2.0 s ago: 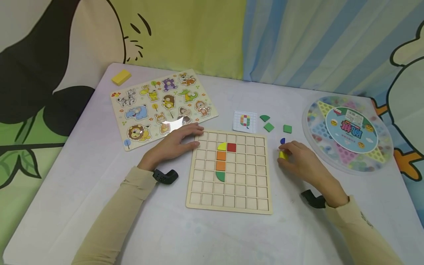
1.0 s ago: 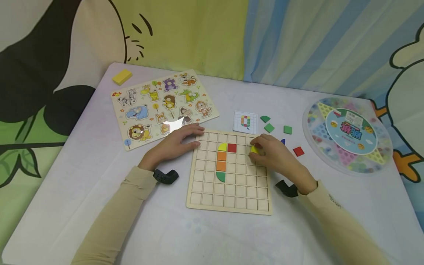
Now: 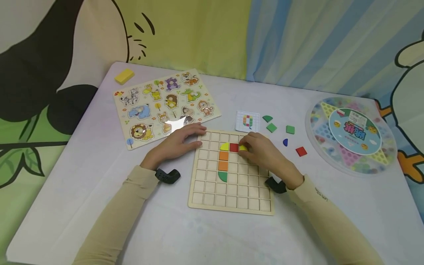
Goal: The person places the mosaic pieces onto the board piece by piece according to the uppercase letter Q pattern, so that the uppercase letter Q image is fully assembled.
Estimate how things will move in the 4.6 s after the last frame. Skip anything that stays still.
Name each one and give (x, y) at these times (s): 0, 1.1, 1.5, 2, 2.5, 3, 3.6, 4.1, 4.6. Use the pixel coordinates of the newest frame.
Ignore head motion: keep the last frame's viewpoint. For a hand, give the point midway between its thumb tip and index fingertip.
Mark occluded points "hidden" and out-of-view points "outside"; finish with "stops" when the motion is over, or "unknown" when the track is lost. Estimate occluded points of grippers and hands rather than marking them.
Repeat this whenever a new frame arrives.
green square tile: (272, 127) (272, 127) (272, 127) (271, 127) (271, 127) (272, 129) (269, 138) (256, 150) (247, 157)
right hand: (237, 150) (240, 150) (242, 149) (262, 136) (272, 129) (272, 129) (267, 138) (255, 153) (247, 161)

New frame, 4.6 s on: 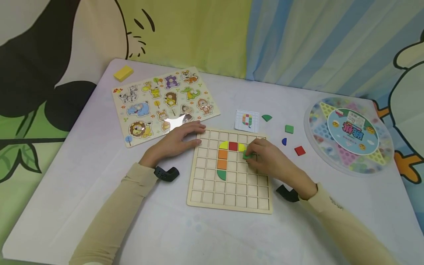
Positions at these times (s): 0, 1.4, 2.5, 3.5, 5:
green square tile: (289, 128) (289, 128) hidden (289, 128) (257, 156)
right hand: (246, 160) (240, 163) (270, 137) (287, 128) (255, 161)

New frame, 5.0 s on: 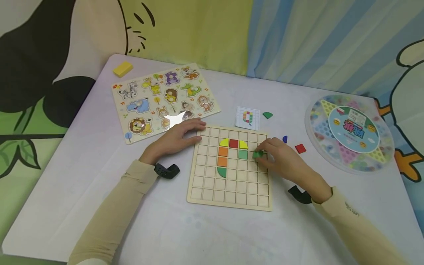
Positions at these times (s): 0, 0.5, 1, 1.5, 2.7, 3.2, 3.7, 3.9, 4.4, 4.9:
green square tile: (258, 154) (245, 163) stops
right hand: (255, 158) (243, 170) (241, 170) (241, 167) (252, 157) (270, 139) (272, 128) (271, 123) (266, 118) (268, 123)

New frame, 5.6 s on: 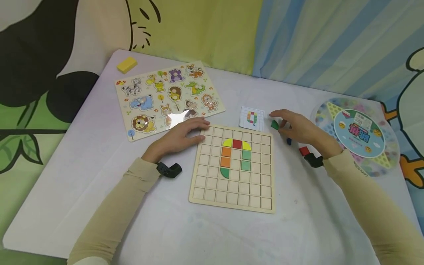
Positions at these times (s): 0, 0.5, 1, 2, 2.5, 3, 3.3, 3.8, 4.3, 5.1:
green quarter-circle tile: (275, 125) (276, 126) (278, 127) (278, 129) (273, 138) (265, 151) (257, 165) (248, 177) (244, 175) (244, 175)
right hand: (274, 124) (274, 126) (275, 126) (275, 128) (270, 136) (261, 152) (252, 167) (245, 181) stops

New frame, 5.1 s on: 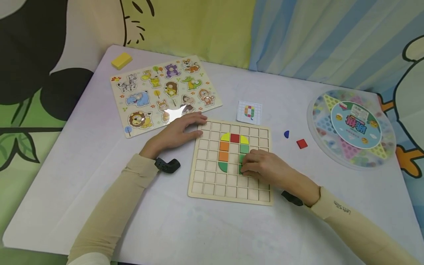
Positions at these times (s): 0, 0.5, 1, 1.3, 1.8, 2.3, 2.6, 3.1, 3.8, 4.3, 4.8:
red square tile: (301, 144) (301, 144) (301, 144) (301, 144) (302, 143) (294, 143) (283, 146) (249, 156) (233, 168) stops
right hand: (241, 175) (260, 159) (296, 141) (303, 141) (301, 142) (291, 143) (280, 145) (246, 158) (229, 169) (230, 170) (233, 167)

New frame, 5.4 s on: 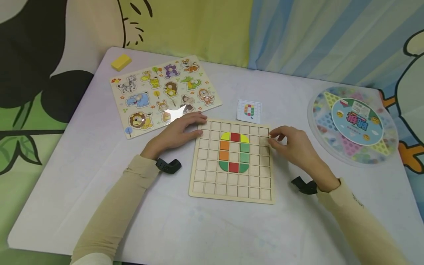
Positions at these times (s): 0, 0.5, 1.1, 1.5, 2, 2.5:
blue semicircle tile: (287, 131) (287, 130) (287, 129) (284, 132) (275, 140) hidden
right hand: (268, 138) (286, 130) (285, 129) (284, 132) (274, 139) unknown

